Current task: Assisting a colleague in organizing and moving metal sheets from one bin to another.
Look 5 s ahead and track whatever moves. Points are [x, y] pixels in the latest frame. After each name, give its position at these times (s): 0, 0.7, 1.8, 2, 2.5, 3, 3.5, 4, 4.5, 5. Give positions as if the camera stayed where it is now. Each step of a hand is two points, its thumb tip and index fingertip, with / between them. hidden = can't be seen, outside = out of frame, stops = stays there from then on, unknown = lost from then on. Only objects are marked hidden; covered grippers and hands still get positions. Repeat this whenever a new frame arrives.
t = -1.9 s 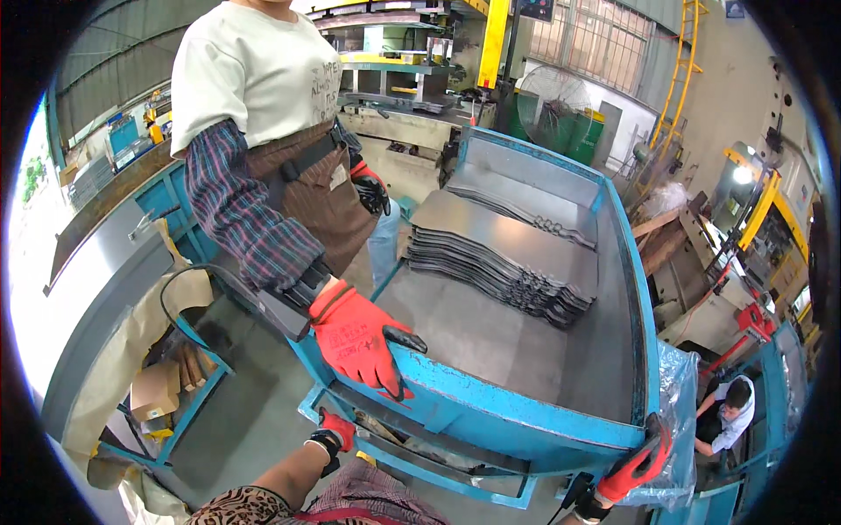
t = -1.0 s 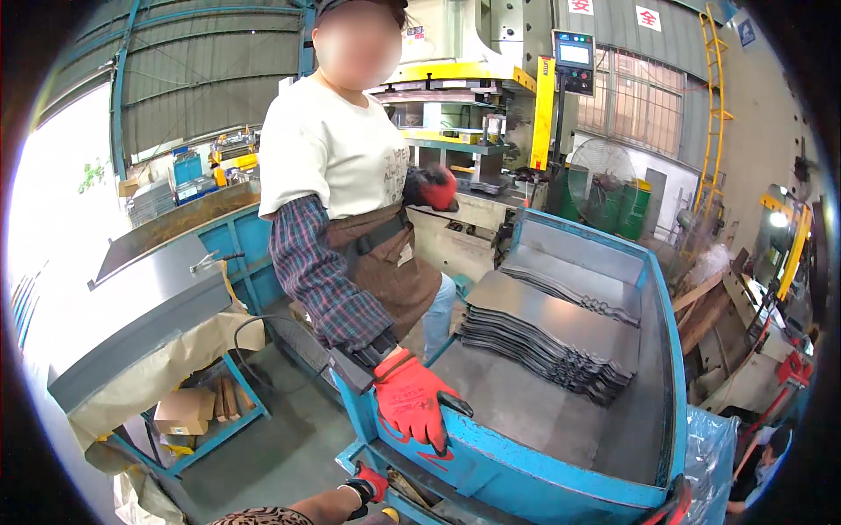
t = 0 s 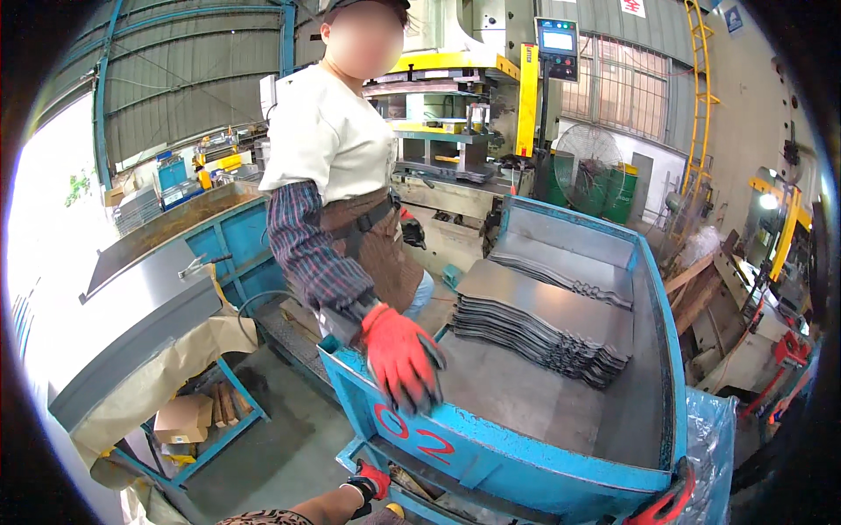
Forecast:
left hand: [378, 493]/[380, 487] [377, 493]/[380, 487] [429, 486]/[441, 464] [442, 448]/[454, 412] [403, 352]/[388, 350] [396, 353]/[386, 349] [372, 354]/[380, 339] [370, 351]/[379, 340] stops

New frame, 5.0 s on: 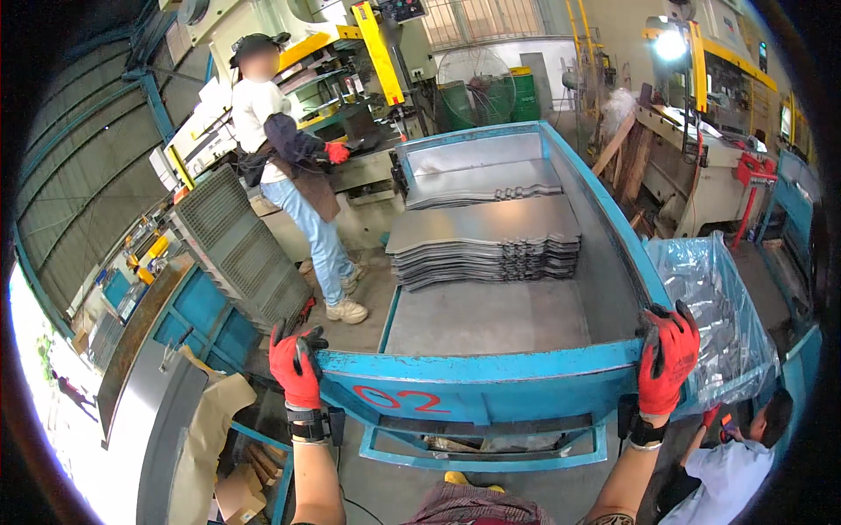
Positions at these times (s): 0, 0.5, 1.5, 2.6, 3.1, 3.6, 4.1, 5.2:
left hand: [302, 347]/[309, 337] [302, 352]/[309, 341] [302, 350]/[304, 340] [322, 350]/[316, 331] [325, 352]/[315, 336] [321, 357]/[313, 338] [304, 349]/[306, 338] [306, 351]/[308, 335]
right hand: [650, 340]/[654, 312] [647, 341]/[651, 311] [647, 350]/[655, 319] [702, 492]/[718, 487] [719, 404]/[747, 376] [644, 330]/[644, 314] [640, 342]/[641, 323] [648, 325]/[643, 322]

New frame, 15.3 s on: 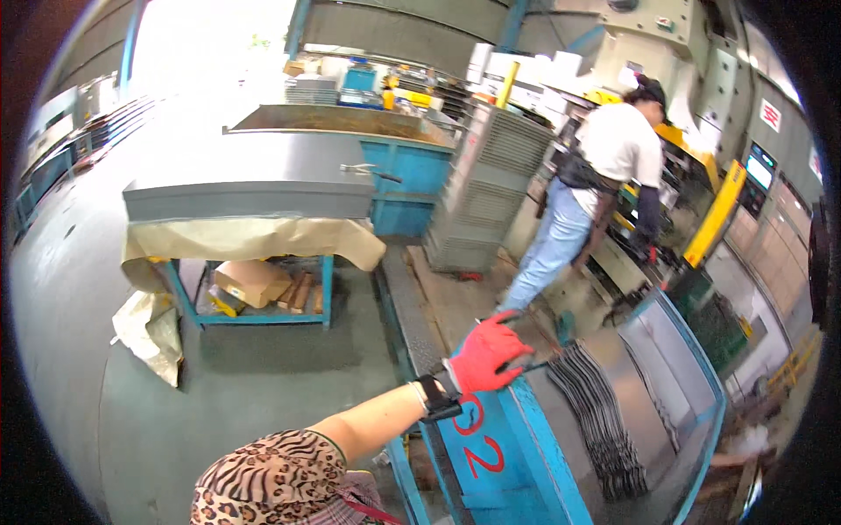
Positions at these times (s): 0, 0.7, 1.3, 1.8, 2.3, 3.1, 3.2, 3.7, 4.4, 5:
left hand: [518, 370]/[531, 351] [505, 361]/[524, 351] [503, 365]/[521, 349] [502, 365]/[523, 349] [506, 361]/[523, 348] [510, 351]/[517, 346] [509, 350]/[516, 346] [502, 350]/[512, 341] stops

